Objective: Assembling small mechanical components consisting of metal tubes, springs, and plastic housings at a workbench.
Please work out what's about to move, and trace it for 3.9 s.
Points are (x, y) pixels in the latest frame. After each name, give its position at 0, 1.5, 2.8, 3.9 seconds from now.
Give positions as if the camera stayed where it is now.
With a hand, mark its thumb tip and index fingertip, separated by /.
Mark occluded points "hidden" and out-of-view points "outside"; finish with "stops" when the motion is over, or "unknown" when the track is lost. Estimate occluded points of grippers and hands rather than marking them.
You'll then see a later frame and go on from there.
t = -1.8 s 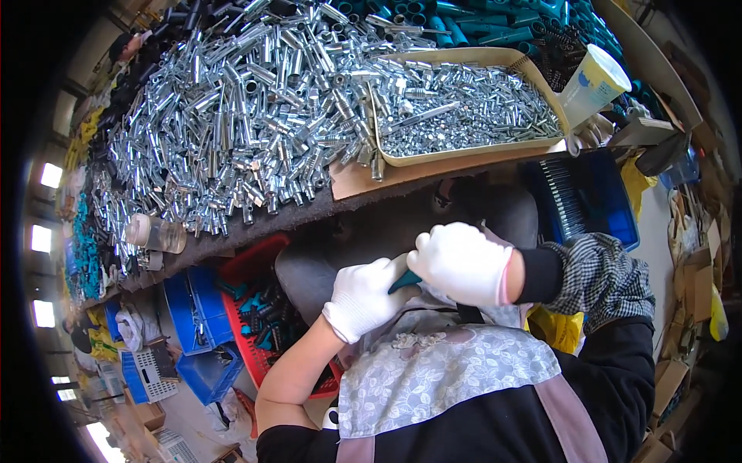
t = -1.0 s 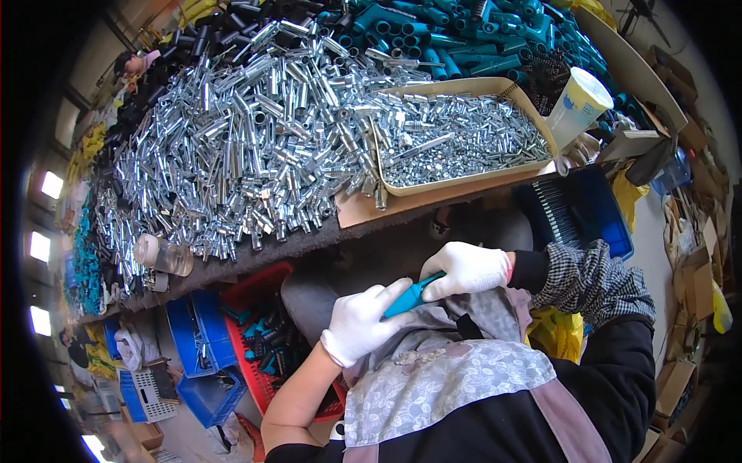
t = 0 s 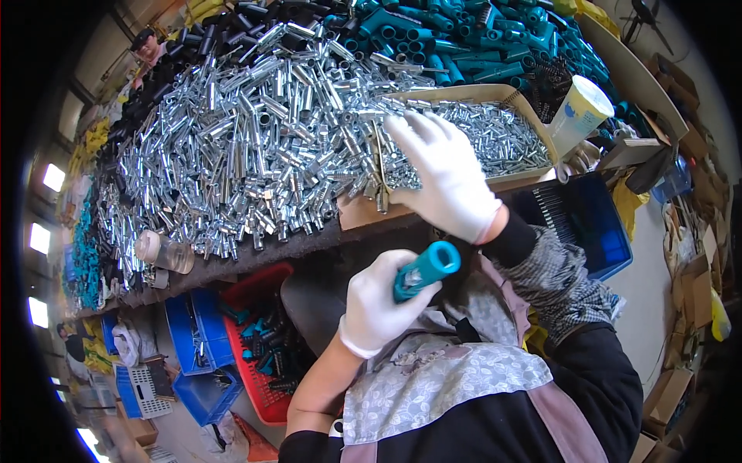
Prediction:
teal tubular housing with metal core: (424, 271) (409, 282) (397, 296) (388, 257)
left hand: (432, 284)/(417, 258) (404, 305)/(400, 275) (402, 311)/(393, 252) (386, 284)/(380, 261)
right hand: (401, 184)/(392, 126) (434, 159)/(434, 155) (417, 303)/(401, 280) (431, 207)/(428, 199)

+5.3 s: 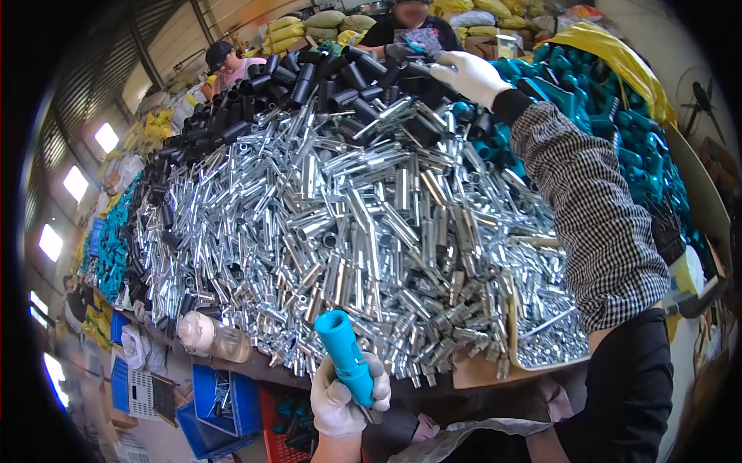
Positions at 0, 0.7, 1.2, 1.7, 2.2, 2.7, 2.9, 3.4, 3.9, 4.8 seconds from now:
teal tubular housing with metal core: (345, 357) (304, 372) (377, 380) (453, 398) (459, 422) (484, 426) (501, 430) (512, 437) (506, 438) (491, 430)
black plastic sleeve: hidden hidden hidden (535, 256) (525, 246) (551, 386) (551, 402) (567, 396) (525, 424) (499, 419)
left hand: (328, 394)/(361, 351) (300, 385)/(326, 369) (367, 399)/(390, 375) (441, 413)/(451, 388) (448, 434)/(458, 412) (479, 445)/(480, 412) (497, 448)/(494, 416) (508, 458)/(503, 428) (514, 455)/(501, 408) (509, 442)/(491, 400)
right hand: (429, 69)/(440, 63) (375, 60)/(371, 56) (424, 132)/(422, 116) (544, 281)/(542, 258) (534, 253)/(527, 234) (541, 408)/(543, 376) (541, 422)/(551, 389) (580, 404)/(564, 360) (530, 433)/(537, 399) (562, 379)/(557, 366)

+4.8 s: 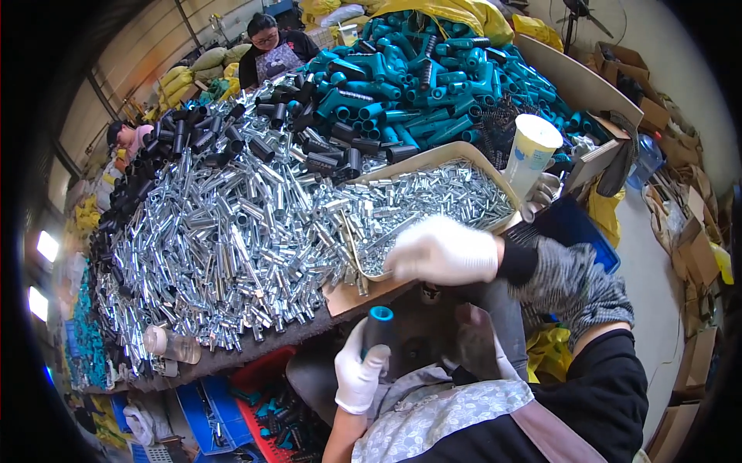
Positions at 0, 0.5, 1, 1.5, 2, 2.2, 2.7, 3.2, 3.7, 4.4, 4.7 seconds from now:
teal tubular housing with metal core: (376, 345) (362, 338) (358, 342) (361, 375) (365, 381) (375, 388) (370, 408) (350, 390) (376, 393) (355, 392) (356, 384)
black plastic sleeve: (378, 332) (367, 330) (362, 333) (365, 363) (375, 364) (393, 373) (396, 388) (387, 376) (398, 378) (363, 385) (359, 376)
teal pistol-grip handle: (344, 102) (344, 102) (349, 110) (414, 212) (424, 301) (434, 341) (431, 339) (442, 361) (424, 358) (402, 354) (376, 345)
dark coil spring: hidden (379, 301) (373, 306) (377, 331) (393, 341) hidden hidden hidden hidden hidden hidden
left hand: (385, 347)/(375, 322) (383, 345)/(359, 317) (376, 346)/(354, 321) (381, 381)/(358, 347) (392, 381)/(365, 349) (401, 397)/(381, 362) (391, 400)/(400, 385) (378, 393)/(377, 359) (391, 392)/(382, 378) (375, 386)/(362, 376) (375, 380)/(362, 373)
right hand: (405, 274)/(398, 266) (344, 212)/(339, 210) (360, 121)/(367, 107) (428, 235)/(419, 198) (443, 314)/(427, 272) (440, 365)/(413, 336) (439, 363)/(421, 365) (434, 373)/(407, 361) (432, 332)/(397, 319) (422, 335)/(398, 326) (426, 352)/(398, 346)

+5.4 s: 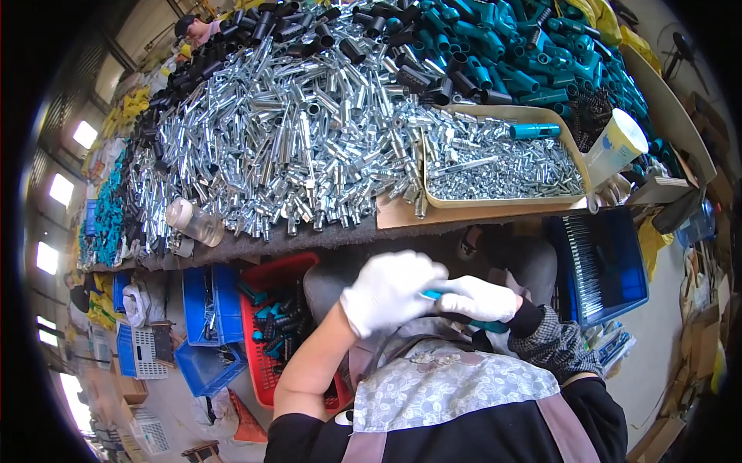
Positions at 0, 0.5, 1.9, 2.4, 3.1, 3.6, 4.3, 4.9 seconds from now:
teal tubular housing with metal core: (432, 295) (452, 287) (438, 309) (426, 265) (441, 288) (443, 294) (443, 298) (444, 274)
black plastic sleeve: (431, 309) (475, 314) (461, 323) hidden hidden hidden hidden (417, 297)
teal pistol-grip handle: (487, 323) (496, 336) (474, 335) (506, 280) (513, 285) (512, 284) (521, 282) (386, 320)
metal nozzle fitting: hidden (410, 201) (385, 267) (372, 241) (382, 269) (391, 289) (391, 295) (478, 241)
left hand: (434, 300)/(437, 278) (420, 209)/(406, 201) (384, 294)/(406, 264) (381, 242)/(378, 225) (397, 283)/(396, 258) (389, 305)/(397, 290) (387, 307)/(394, 292) (394, 342)/(397, 292)
right hand: (438, 303)/(423, 289) (455, 305)/(439, 288) (430, 301)/(411, 312) (409, 274)/(414, 251) (426, 303)/(421, 286) (428, 309)/(421, 286) (431, 311)/(426, 288) (469, 250)/(457, 247)

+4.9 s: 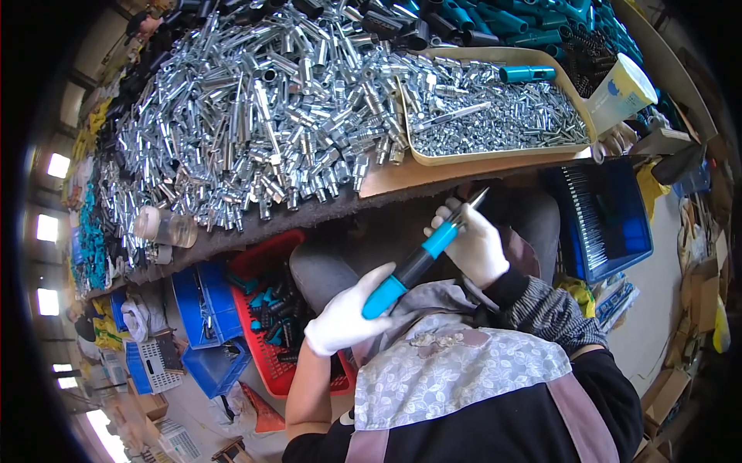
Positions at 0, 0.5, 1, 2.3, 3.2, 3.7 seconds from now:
teal tubular housing with metal core: (441, 238) (428, 283) (430, 281) hidden hidden hidden
black plastic sleeve: (414, 267) (416, 299) (422, 294) hidden hidden hidden
teal pistol-grip handle: (384, 297) hidden hidden hidden (246, 298) hidden
left hand: (395, 321)/(391, 264) (415, 300)/(413, 270) (423, 297)/(416, 274) (431, 270)/(425, 262) (251, 304)/(239, 303) (259, 288)/(250, 283)
right hand: (466, 209)/(451, 207) (419, 263)/(418, 266) (418, 257)/(419, 260) (414, 234)/(409, 232) (424, 259)/(415, 263) (450, 123)/(434, 119)

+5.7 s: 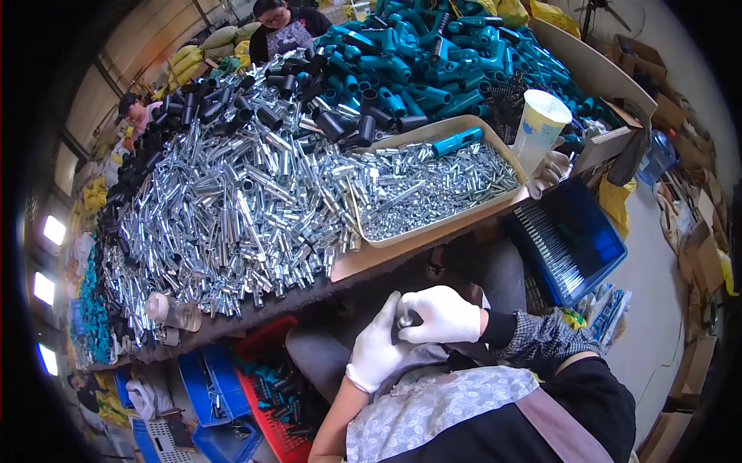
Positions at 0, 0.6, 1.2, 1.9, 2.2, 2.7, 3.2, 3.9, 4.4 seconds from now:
slotted metal tube: (405, 321) (372, 319) (393, 319) (423, 331) (423, 332) (424, 324) (404, 308) (358, 326) (377, 344)
short coil spring: hidden hidden (427, 317) (443, 319) (442, 320) (446, 309) (416, 277) (369, 292) (402, 319)
thin metal rod: hidden hidden hidden hidden hidden hidden (437, 308) (394, 324) (430, 298)
left hand: (415, 334)/(398, 293) (365, 315)/(337, 291) (384, 319)/(370, 295) (422, 340)/(416, 328) (418, 342)/(413, 330) (421, 336)/(415, 324) (411, 324)/(397, 302) (367, 336)/(356, 321) (381, 352)/(370, 335)
right hand: (403, 332)/(406, 315) (443, 174)/(442, 161) (435, 312)/(421, 315) (545, 237)/(544, 235) (526, 215)/(524, 213) (522, 214)/(523, 212) (445, 305)/(442, 298) (401, 331)/(396, 321) (441, 299)/(440, 291)

